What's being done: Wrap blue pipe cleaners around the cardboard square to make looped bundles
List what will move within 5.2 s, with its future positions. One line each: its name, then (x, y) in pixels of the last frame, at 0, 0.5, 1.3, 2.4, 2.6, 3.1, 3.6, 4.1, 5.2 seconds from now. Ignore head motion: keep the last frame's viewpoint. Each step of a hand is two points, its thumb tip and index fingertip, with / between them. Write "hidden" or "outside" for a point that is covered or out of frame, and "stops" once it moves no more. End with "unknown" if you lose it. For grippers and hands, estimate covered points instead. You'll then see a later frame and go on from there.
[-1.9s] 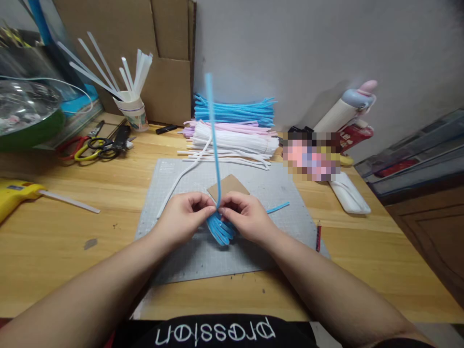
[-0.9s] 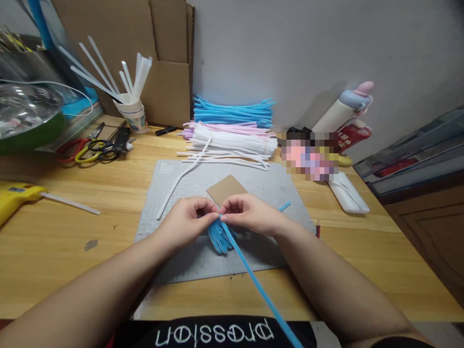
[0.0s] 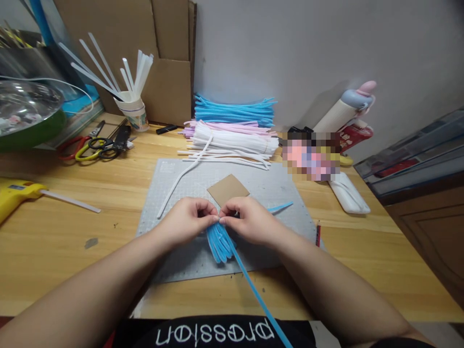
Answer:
looped blue pipe cleaner bundle: (220, 242) (211, 220) (218, 206) (219, 208) (220, 214) (223, 218) (218, 216) (222, 206) (222, 199)
left hand: (221, 219)/(217, 223) (221, 205)/(216, 194) (230, 222)/(226, 223) (228, 219)/(229, 219) (228, 227)/(228, 230) (226, 214)/(233, 223) (222, 230)/(219, 236) (213, 201)/(228, 210) (218, 201)/(215, 207)
right hand: (221, 220)/(221, 224) (219, 205)/(222, 207) (226, 195)/(225, 195) (227, 195)/(224, 200) (224, 200)/(225, 209) (225, 200)/(225, 206) (223, 205)/(224, 208) (233, 193)/(228, 194) (235, 187)/(232, 188)

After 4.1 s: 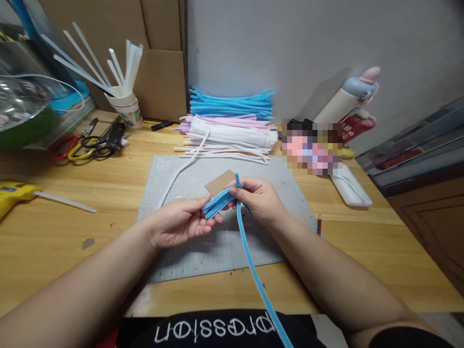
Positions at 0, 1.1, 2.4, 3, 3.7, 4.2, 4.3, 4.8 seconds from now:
looped blue pipe cleaner bundle: (219, 203) (219, 195) (216, 205) (218, 213) (217, 220) (221, 229) (221, 231) (207, 220)
left hand: (210, 198)/(226, 207) (214, 197)/(212, 204) (223, 215)/(227, 214) (222, 217)/(229, 229) (218, 237)/(224, 237) (226, 248)/(230, 250) (230, 256)/(237, 236) (217, 199)/(211, 200)
right hand: (229, 189)/(225, 191) (232, 182)/(228, 184) (223, 194)/(220, 193) (223, 200)/(220, 200) (222, 211)/(220, 214) (226, 219)/(220, 219) (222, 219)/(219, 218) (212, 218)/(221, 198)

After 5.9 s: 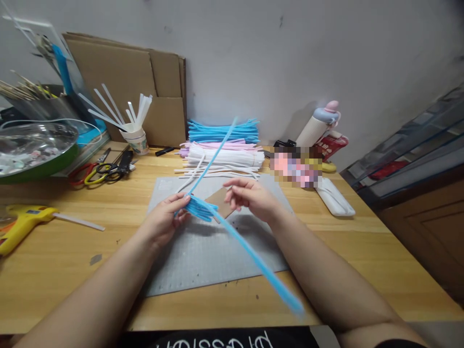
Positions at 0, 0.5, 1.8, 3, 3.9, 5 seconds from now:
looped blue pipe cleaner bundle: (200, 209) (201, 215) (193, 223) (190, 224) (191, 218) (192, 216)
blue pipe cleaner: hidden hidden (249, 174) (264, 207) (277, 237) (276, 237)
blue pipe cleaner: hidden hidden (246, 170) (251, 183) stops
left hand: (194, 198)/(191, 196) (196, 207)/(191, 210) (182, 221)/(197, 199) (246, 226)/(254, 227) (242, 235)/(242, 236) (237, 236)/(247, 235)
right hand: (232, 188)/(223, 186) (230, 138)/(227, 131) (236, 173)/(237, 178) (258, 208)/(251, 207) (251, 233)/(249, 235) (252, 233)/(248, 239)

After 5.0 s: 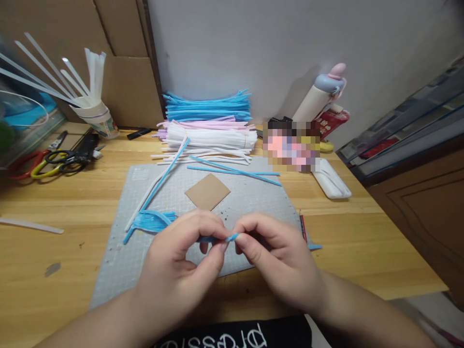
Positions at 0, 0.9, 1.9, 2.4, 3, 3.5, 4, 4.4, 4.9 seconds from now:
left hand: (219, 241)/(230, 241) (219, 240)/(227, 241) (219, 242)/(233, 246) (217, 237)/(229, 233) (216, 238)/(227, 239) (217, 240)/(228, 239) (224, 247)/(229, 248) (220, 241)/(230, 245) (216, 246)/(240, 237)
right hand: (237, 238)/(232, 245) (231, 237)/(227, 238) (226, 246)/(226, 246) (232, 242)/(231, 235) (232, 236)/(233, 233) (234, 237)/(229, 241) (225, 252)/(226, 249) (226, 246)/(232, 247) (234, 241)/(235, 247)

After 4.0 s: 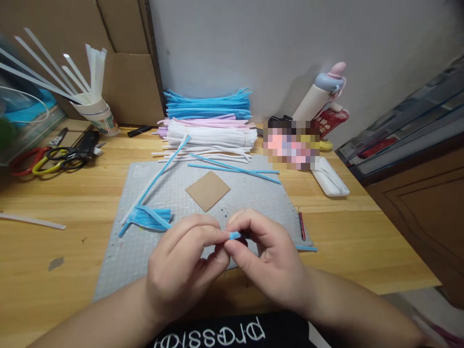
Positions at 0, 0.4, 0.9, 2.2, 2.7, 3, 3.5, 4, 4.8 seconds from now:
looped blue pipe cleaner bundle: (150, 218) (150, 218) (150, 216) (148, 217) (142, 221) stops
blue pipe cleaner: (267, 244) (261, 239) (266, 239) (272, 274) (280, 202) (262, 218) (268, 259) (285, 280) (235, 235)
left hand: (224, 240)/(229, 241) (221, 235)/(231, 238) (217, 239)/(241, 231) (220, 237)/(230, 237) (221, 239)/(223, 249) (221, 241)/(226, 249) (222, 244)/(228, 252) (223, 244)/(219, 256) (222, 236)/(222, 240)
right hand: (226, 245)/(227, 243) (228, 239)/(232, 240) (235, 235)/(236, 240) (234, 238)/(237, 237) (234, 245)/(245, 259) (232, 228)/(237, 243) (236, 240)/(237, 255) (234, 249)/(246, 254) (233, 237)/(240, 242)

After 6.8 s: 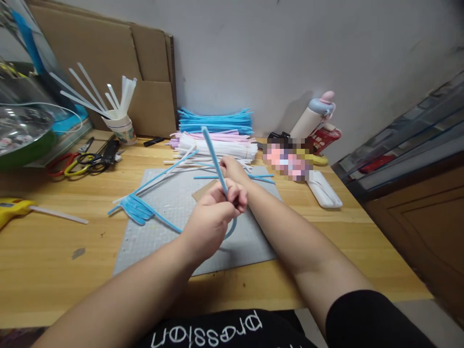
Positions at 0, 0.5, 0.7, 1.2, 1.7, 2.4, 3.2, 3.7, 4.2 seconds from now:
looped blue pipe cleaner bundle: (136, 209) (145, 208) (144, 206) (145, 205) (153, 203) stops
blue pipe cleaner: (230, 205) (228, 233) (221, 231) (208, 270) (218, 216) (218, 219) (230, 217) (235, 214) (220, 227)
blue pipe cleaner: (236, 174) (251, 177) (248, 179) (247, 192) (248, 204) (248, 211) (246, 212) (246, 210) (263, 244)
left hand: (241, 208)/(231, 201) (240, 197)/(237, 176) (225, 172)/(234, 189) (242, 188)/(243, 195) (244, 206)/(245, 204) (239, 214)/(243, 212) (238, 220)/(247, 228) (235, 221)/(247, 225) (234, 218)/(248, 211)
right hand: (222, 167)/(219, 168) (251, 178)/(239, 166) (247, 179)/(241, 179) (246, 191)/(245, 187) (247, 209)/(246, 208) (249, 212)/(247, 216) (247, 210)/(248, 220) (242, 216)/(248, 215) (243, 214)/(250, 214)

